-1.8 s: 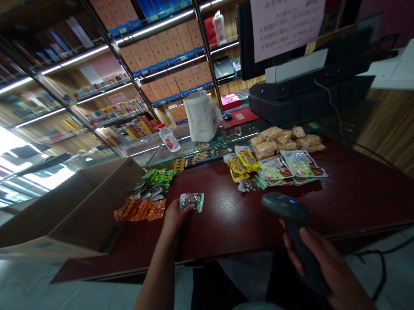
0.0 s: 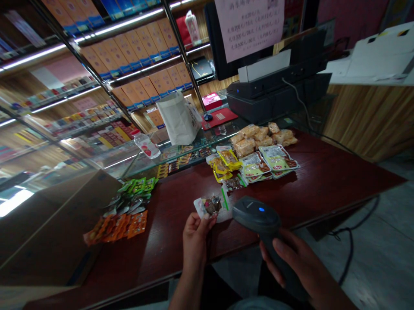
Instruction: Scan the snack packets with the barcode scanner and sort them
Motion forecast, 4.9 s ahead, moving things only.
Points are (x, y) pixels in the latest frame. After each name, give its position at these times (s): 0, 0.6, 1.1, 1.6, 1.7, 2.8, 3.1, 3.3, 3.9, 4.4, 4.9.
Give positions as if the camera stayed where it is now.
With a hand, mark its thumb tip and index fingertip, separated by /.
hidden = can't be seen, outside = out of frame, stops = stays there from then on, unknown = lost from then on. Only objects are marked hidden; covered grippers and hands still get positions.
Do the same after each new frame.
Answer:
black handheld barcode scanner: (268, 232) (274, 228) (292, 217) (265, 217) (252, 217) (244, 205) (230, 182) (222, 181) (222, 188) (223, 188) (232, 178)
clear snack packet with green edge: (212, 205) (214, 204) (238, 196) (231, 206) stops
clear snack packet with green edge: hidden hidden hidden hidden hidden (182, 207) (188, 201) (191, 191) (186, 184) (189, 185) (192, 186)
left hand: (211, 215)/(205, 219) (213, 213)/(207, 219) (236, 201)/(230, 203) (166, 209)/(166, 211) (139, 208)/(141, 204) (177, 219)/(187, 210) (192, 206)/(184, 204) (194, 194)/(191, 196) (190, 192)/(187, 195) (190, 193)/(189, 195) (195, 192)/(192, 195)
right hand: (269, 237)/(264, 254) (276, 231)/(268, 243) (297, 221)/(280, 220) (267, 225)/(261, 232) (254, 227)/(252, 237) (243, 203)/(242, 215) (229, 184)/(230, 194) (223, 183)/(224, 193) (224, 191)/(226, 201) (224, 191)/(226, 199) (234, 178)/(231, 185)

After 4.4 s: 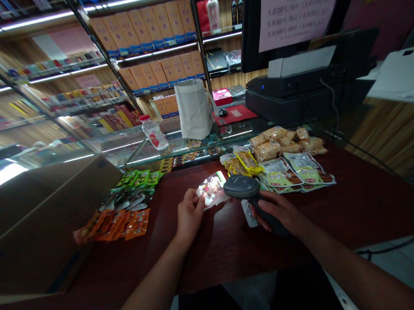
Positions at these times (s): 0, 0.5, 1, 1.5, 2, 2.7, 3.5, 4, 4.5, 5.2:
black handheld barcode scanner: (252, 196) (266, 186) (282, 177) (273, 186) (270, 189) (264, 193) (240, 190) (245, 185) (241, 183) (239, 186)
clear snack packet with green edge: (212, 189) (216, 189) (254, 196) (254, 202) stops
clear snack packet with green edge: hidden hidden hidden hidden hidden (201, 208) (196, 205) (197, 186) (202, 181) (201, 180)
left hand: (205, 195)/(203, 197) (211, 195)/(206, 197) (246, 185)/(236, 187) (196, 184)/(192, 184) (114, 197)/(116, 200) (205, 216)/(204, 208) (194, 189)/(194, 198) (205, 196)/(203, 190) (201, 192)/(197, 196) (198, 187)/(192, 192)
right hand: (256, 202)/(253, 210) (271, 187)/(262, 194) (289, 174)/(273, 181) (278, 185)/(270, 197) (274, 189)/(266, 204) (269, 191)/(263, 206) (250, 207)/(244, 198) (246, 185)/(241, 200) (243, 183)/(241, 198) (240, 186)/(239, 200)

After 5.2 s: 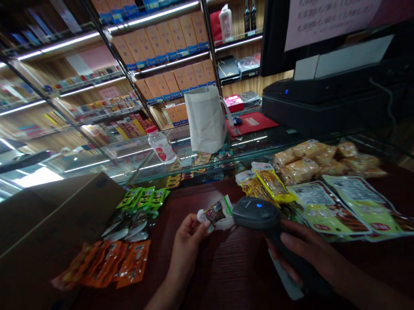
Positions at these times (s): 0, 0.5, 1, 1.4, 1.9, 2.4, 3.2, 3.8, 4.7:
black handheld barcode scanner: (272, 231) (270, 232) (308, 196) (319, 192) (307, 207) (301, 205) (298, 219) (284, 218) (276, 229)
clear snack packet with green edge: (216, 213) (216, 213) (228, 214) (282, 231) (285, 240) stops
clear snack packet with green edge: hidden hidden hidden hidden hidden hidden (221, 238) (226, 224) (209, 209)
left hand: (211, 221)/(204, 224) (210, 221)/(206, 224) (224, 225)/(215, 228) (277, 226)/(260, 229) (196, 217)/(194, 221) (113, 224)/(118, 227) (213, 238)/(204, 228) (219, 224)/(212, 224) (211, 221)/(206, 220)
right hand: (276, 235)/(272, 252) (276, 235)/(271, 252) (322, 197)/(301, 215) (333, 189)/(303, 205) (318, 204)/(300, 227) (308, 204)/(296, 225) (306, 214)/(296, 236) (292, 222)/(283, 236) (284, 234)/(279, 248)

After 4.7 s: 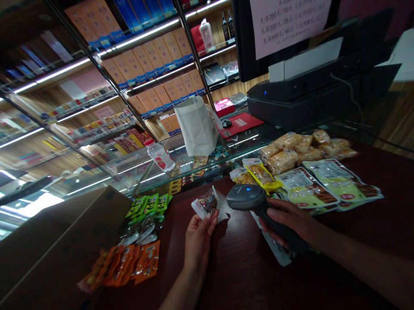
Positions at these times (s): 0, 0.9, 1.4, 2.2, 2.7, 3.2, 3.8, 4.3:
black handheld barcode scanner: (260, 209) (260, 211) (262, 210) (308, 161) (303, 167) (298, 177) (286, 179) (283, 181)
clear snack packet with green edge: (207, 203) (206, 202) (204, 203) (265, 202) (278, 209) stops
left hand: (211, 215)/(207, 215) (212, 213)/(207, 209) (210, 212)/(205, 210) (262, 210)/(260, 210) (271, 212)/(258, 218) (149, 229)/(150, 228) (120, 225)/(121, 224) (204, 243)/(215, 226)
right hand: (265, 211)/(265, 225) (266, 214)/(265, 226) (268, 214)/(267, 228) (320, 156)/(297, 167) (315, 162)/(293, 172) (306, 172)/(291, 183) (294, 176)/(281, 193) (289, 177)/(280, 197)

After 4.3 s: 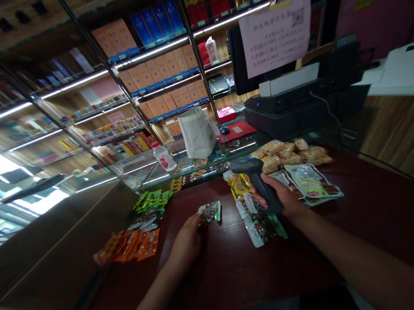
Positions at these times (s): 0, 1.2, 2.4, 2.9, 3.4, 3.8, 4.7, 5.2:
black handheld barcode scanner: (256, 177) (243, 197) (241, 202) (266, 168) (265, 169) (263, 173) (257, 179) (250, 182)
clear snack packet with green edge: (210, 213) (205, 197) (207, 198) (223, 197) (251, 194) stops
left hand: (196, 230)/(206, 218) (203, 203)/(202, 202) (204, 204)/(203, 203) (222, 201)/(219, 201) (249, 193)/(241, 197) (185, 207)/(180, 205) (219, 222)/(222, 211) (214, 218)/(204, 212)
right hand: (260, 175)/(253, 190) (246, 195)/(241, 204) (243, 203)/(243, 212) (272, 164)/(260, 171) (271, 164)/(259, 172) (269, 168)/(260, 180) (261, 173)/(254, 184) (254, 178)/(250, 193)

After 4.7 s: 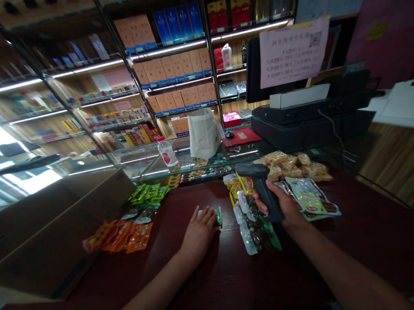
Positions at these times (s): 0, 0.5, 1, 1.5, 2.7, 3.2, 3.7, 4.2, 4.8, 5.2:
black handheld barcode scanner: (260, 185) (253, 187) (248, 197) (241, 209) (240, 208) (239, 207) (259, 186) (269, 177) (270, 177) (268, 180)
clear snack packet with green edge: (213, 216) (208, 209) (204, 205) (200, 197) (200, 198) (201, 197) (201, 196) (230, 192) (249, 196) (249, 196)
left hand: (215, 224)/(219, 213) (211, 219)/(201, 212) (208, 208)/(202, 196) (205, 204)/(199, 199) (205, 206)/(200, 203) (206, 206)/(202, 202) (206, 204)/(201, 200) (236, 198)/(231, 192) (237, 193)/(231, 184) (168, 205)/(161, 203)
right hand: (265, 180)/(257, 190) (258, 184)/(251, 199) (252, 196)/(246, 206) (243, 210)/(239, 218) (242, 209)/(239, 220) (241, 209)/(240, 220) (264, 184)/(255, 198) (274, 174)/(260, 177) (275, 173)/(265, 182) (272, 176)/(263, 188)

